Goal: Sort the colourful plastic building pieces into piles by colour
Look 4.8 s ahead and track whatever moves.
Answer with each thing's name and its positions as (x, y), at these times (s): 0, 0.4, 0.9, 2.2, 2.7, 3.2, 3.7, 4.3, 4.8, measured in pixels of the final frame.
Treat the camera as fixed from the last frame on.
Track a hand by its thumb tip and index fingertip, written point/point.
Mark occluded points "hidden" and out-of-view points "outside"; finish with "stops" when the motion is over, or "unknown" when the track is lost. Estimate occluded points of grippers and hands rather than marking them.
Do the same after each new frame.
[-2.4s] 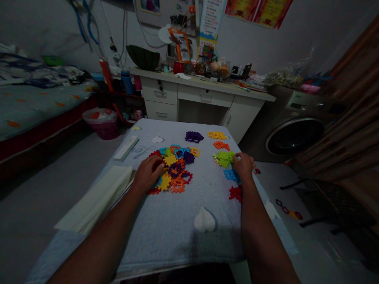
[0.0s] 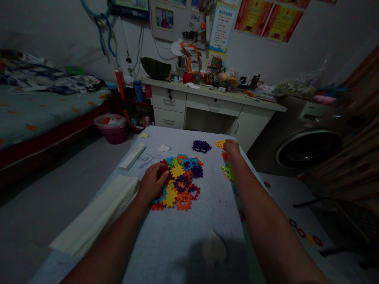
purple gear piece: (197, 171) (197, 172) (198, 173) (199, 147) (201, 147) (201, 147) hidden hidden hidden
blue square frame piece: (188, 166) (188, 166) (188, 166) (188, 166) (187, 165) (189, 166) (232, 179) (249, 196) (248, 196)
right hand: (222, 143)/(222, 140) (200, 169)/(199, 166) (204, 172)/(202, 169) (204, 150)/(201, 145) (193, 169)/(189, 158) (195, 166)/(193, 163) (238, 178)/(234, 175) (246, 199)/(241, 195) (237, 200)/(236, 186)

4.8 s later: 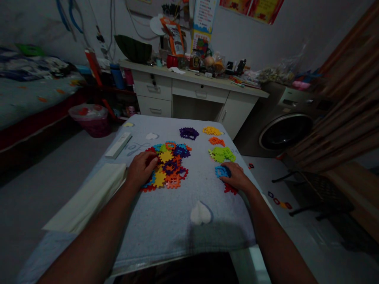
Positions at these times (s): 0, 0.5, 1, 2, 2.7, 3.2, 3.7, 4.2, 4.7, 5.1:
purple frame piece: (170, 167) (170, 167) (170, 167) (170, 168) (183, 145) (189, 134) (187, 133) (187, 133) hidden hidden
purple frame piece: (182, 151) (182, 151) (182, 151) (182, 151) (182, 151) (182, 151) (182, 151) (182, 150) (191, 136) (192, 134)
right hand: (221, 178)/(220, 166) (232, 183)/(230, 179) (231, 192)/(228, 186) (171, 175)/(169, 171) unknown

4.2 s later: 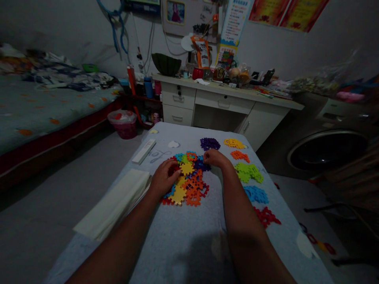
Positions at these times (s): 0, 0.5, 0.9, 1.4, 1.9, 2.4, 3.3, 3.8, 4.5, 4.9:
purple frame piece: (203, 163) (214, 149) (214, 146) (211, 144) (211, 144) hidden hidden hidden hidden hidden
blue solid square piece: (200, 160) (200, 160) (200, 160) (200, 160) (200, 160) (202, 160) (226, 164) (260, 189) (257, 192) (257, 192)
right hand: (206, 163)/(205, 163) (215, 146)/(217, 146) (219, 147)/(219, 145) (215, 150)/(212, 147) (215, 153)/(212, 147) (207, 160)/(204, 158) (234, 163)/(229, 161) (268, 192)/(265, 190) (269, 198)/(264, 197) (226, 170)/(224, 170)

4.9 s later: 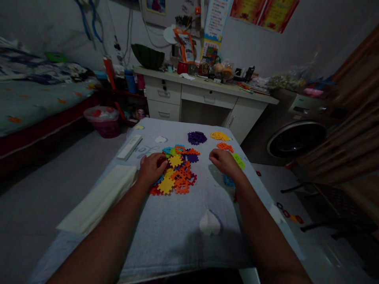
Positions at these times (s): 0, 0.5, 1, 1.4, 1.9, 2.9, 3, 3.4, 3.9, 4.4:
orange building piece: (193, 151) (193, 152) (218, 142) (229, 146) (227, 147) (227, 147) (227, 147) hidden hidden hidden
purple gear piece: (192, 159) (192, 159) (192, 159) (192, 159) (192, 159) (194, 156) (194, 153) (191, 138) (192, 137) (195, 138)
right hand: (212, 159)/(210, 160) (200, 156)/(195, 153) (222, 143)/(218, 143) (235, 147)/(233, 147) (234, 144)/(232, 145) (198, 156)/(197, 152) (199, 151)/(198, 148) (194, 139)/(196, 136) (193, 140)/(192, 137) (186, 155)/(183, 148)

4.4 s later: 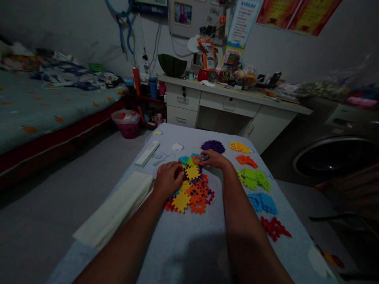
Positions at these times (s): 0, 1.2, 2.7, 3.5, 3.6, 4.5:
orange square frame piece: (198, 159) (238, 155) (245, 159) (245, 159) hidden hidden
lime green gear piece: (191, 162) (191, 162) (191, 161) (204, 155) (215, 156) (256, 179)
right hand: (203, 165)/(200, 158) (243, 153)/(241, 151) (192, 164)/(193, 163) (209, 153)/(206, 156) (219, 153)/(216, 156) unknown

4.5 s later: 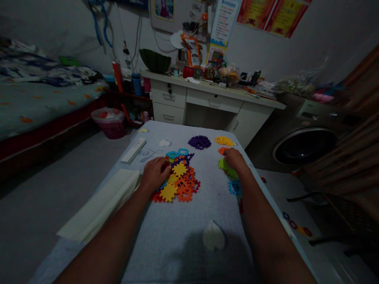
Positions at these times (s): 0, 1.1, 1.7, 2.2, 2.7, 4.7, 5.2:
blue square frame piece: (183, 152) (188, 150) (239, 181) (237, 184) stops
orange toothed piece: (189, 177) (189, 177) (189, 177) (189, 177) (192, 178) (233, 152) (233, 152)

